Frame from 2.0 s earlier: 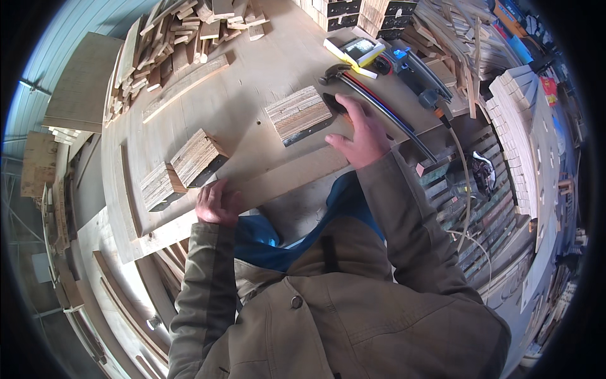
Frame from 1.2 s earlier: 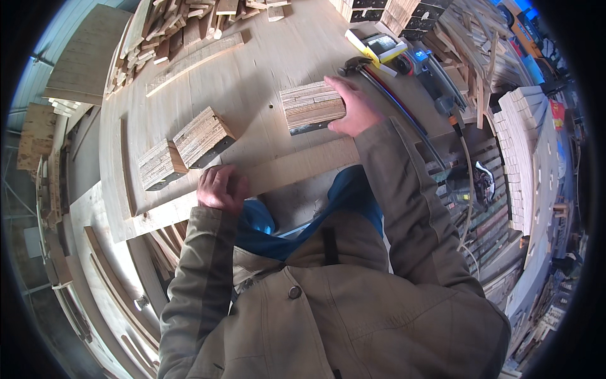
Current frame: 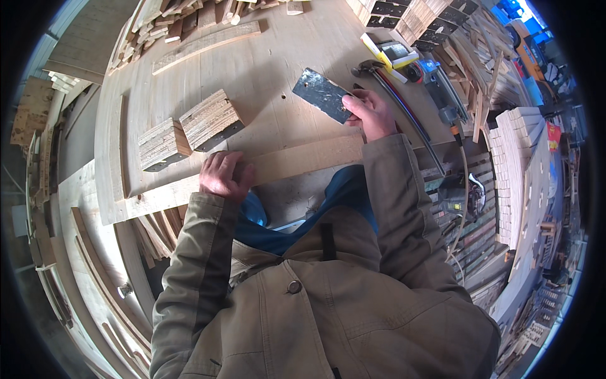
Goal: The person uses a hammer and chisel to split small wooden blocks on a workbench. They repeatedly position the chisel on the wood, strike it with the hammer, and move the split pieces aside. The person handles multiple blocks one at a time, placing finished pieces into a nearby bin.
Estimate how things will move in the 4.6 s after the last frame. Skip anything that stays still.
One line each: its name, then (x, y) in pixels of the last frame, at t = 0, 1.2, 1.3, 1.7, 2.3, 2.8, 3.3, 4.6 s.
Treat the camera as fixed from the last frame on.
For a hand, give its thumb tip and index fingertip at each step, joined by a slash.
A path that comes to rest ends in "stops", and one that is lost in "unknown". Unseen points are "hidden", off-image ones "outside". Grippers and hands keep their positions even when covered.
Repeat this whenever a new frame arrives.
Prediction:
layered plywood block with chipped black face: (323, 96) (311, 107) (309, 107) (307, 105) (307, 105) (307, 104) (299, 107) (295, 136)
orange-handled pliers: (360, 91) (360, 91) (360, 91) (360, 91) (360, 91) (360, 91) (360, 91) (378, 113)
left hand: (248, 168)/(239, 154) (247, 167)/(239, 154) (248, 167)/(240, 154) (246, 166)/(238, 153) (246, 160)/(236, 137) (305, 130)/(275, 79) (292, 134)/(270, 77) (298, 127)/(269, 106)
right hand: (344, 97)/(349, 94) (324, 135)/(335, 123) (316, 147)/(324, 133) (365, 140)/(374, 129) (380, 169)/(386, 161) (391, 181)/(395, 174) (395, 186)/(399, 180) (380, 134)/(388, 111)

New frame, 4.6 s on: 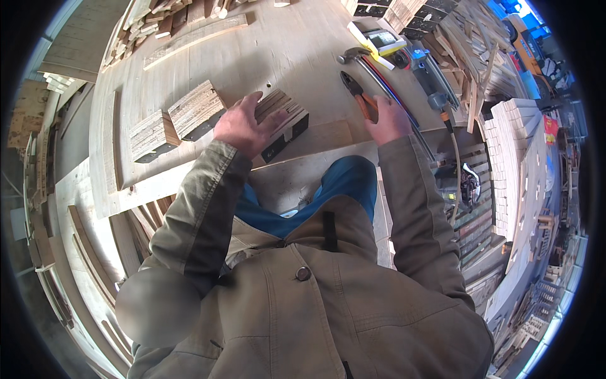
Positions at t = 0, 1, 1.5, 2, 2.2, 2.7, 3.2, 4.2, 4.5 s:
orange-handled pliers: (362, 98) (380, 138) (321, 177) (320, 174) (320, 174) (319, 173) (320, 171) (323, 165) (323, 165)
left hand: (282, 114)/(255, 95) (288, 110)/(263, 102) (289, 110)/(265, 103) (292, 111)/(267, 108) stops
right hand: (368, 121)/(376, 98) (368, 168)/(373, 163) (344, 204)/(338, 199) (344, 205)/(336, 195) (345, 205)/(337, 195) (342, 206)/(335, 193) (345, 205)/(339, 192) (349, 194)/(346, 183) (337, 193)/(344, 175)

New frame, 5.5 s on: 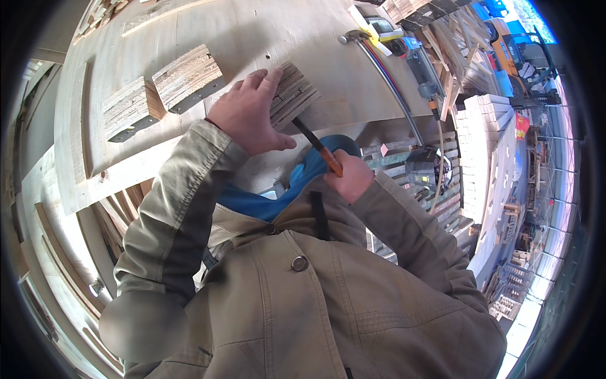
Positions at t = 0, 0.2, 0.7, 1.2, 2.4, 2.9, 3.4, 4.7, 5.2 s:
orange-handled pliers: (319, 147) (318, 148) (309, 154) (294, 158) (312, 148) (314, 146) (306, 152) (306, 152) (298, 142)
left hand: (287, 136)/(273, 68) (277, 132)/(275, 67) (273, 131)/(276, 68) (272, 129)/(275, 66) (272, 130)/(271, 68) (274, 130)/(272, 68) (275, 130)/(278, 68) (275, 126)/(271, 65) (280, 125)/(266, 64)
right hand: (325, 178)/(334, 167) (323, 178)/(333, 168) (310, 183)/(316, 177) (286, 187)/(291, 181) (319, 181)/(322, 164) (325, 175)/(329, 161) (311, 181)/(314, 172) (294, 186)/(294, 169) (280, 171)/(283, 157)

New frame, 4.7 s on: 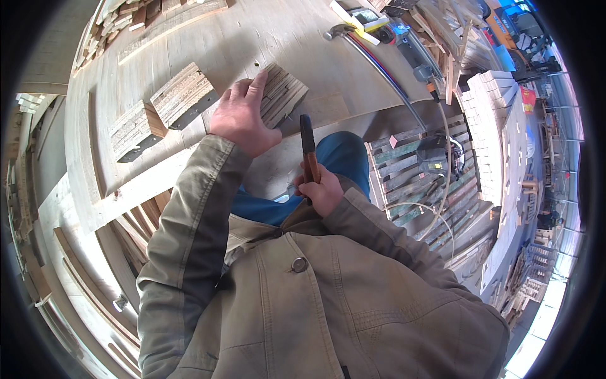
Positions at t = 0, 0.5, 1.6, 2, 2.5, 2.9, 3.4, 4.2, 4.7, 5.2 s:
layered plywood block with chipped black face: (279, 96) (279, 93) (276, 93) (275, 93) (274, 92) (269, 91) (267, 93) (271, 96) stops
orange-handled pliers: (309, 152) (298, 143) (291, 138) (288, 138) (288, 133) (290, 131) (294, 130) (320, 148) (312, 157) (338, 154)
right hand: (300, 187)/(299, 170) (283, 173)/(285, 159) (271, 164)/(276, 158) (269, 166)/(273, 157) (265, 164)/(269, 150) (269, 164)/(270, 147) (281, 169)/(281, 154) (324, 180)/(322, 162) (330, 180)/(324, 159) (339, 183)/(334, 165)

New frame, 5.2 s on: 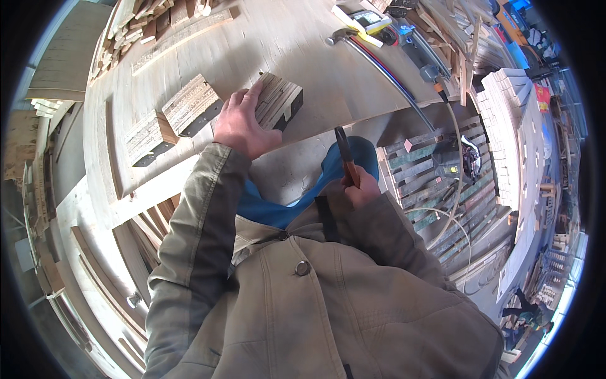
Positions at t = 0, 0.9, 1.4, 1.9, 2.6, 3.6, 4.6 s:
layered plywood block with chipped black face: (276, 102) (272, 106) (269, 107) (280, 41) outside outside outside
orange-handled pliers: (347, 159) (362, 155) (361, 157) (371, 172) (371, 171) (373, 174) (372, 164)
left hand: (272, 133)/(255, 83) (267, 136)/(247, 83) (266, 129)/(245, 86) (269, 67)/(256, 21) outside outside outside
right hand: (347, 188)/(343, 169) (355, 180)/(348, 166) (355, 182)/(348, 167) (364, 198)/(356, 181) (368, 196)/(358, 184) (374, 196)/(360, 187) (373, 189)/(360, 178)

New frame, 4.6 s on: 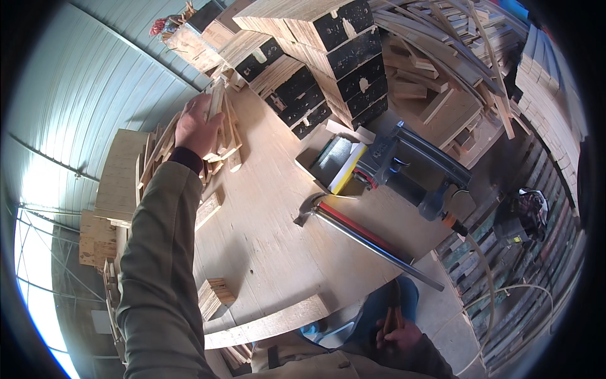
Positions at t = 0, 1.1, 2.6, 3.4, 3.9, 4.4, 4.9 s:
orange-handled pliers: (394, 308) (382, 305) (381, 303) (379, 306) (339, 326) (326, 325) (324, 325)
layered plywood block with black face: (216, 297) (218, 294) (231, 312) (250, 329) (258, 320) stops
left hand: (218, 116)/(207, 96) (223, 306)/(201, 279) (241, 318)/(220, 301) (266, 335)/(231, 306) (270, 329)/(241, 296) stops
right hand: (389, 338)/(380, 324) (378, 327)/(373, 312) (376, 325)/(373, 311) (372, 331)/(370, 315) (352, 350)/(347, 330) (343, 347)/(339, 329) (341, 348)/(339, 331)

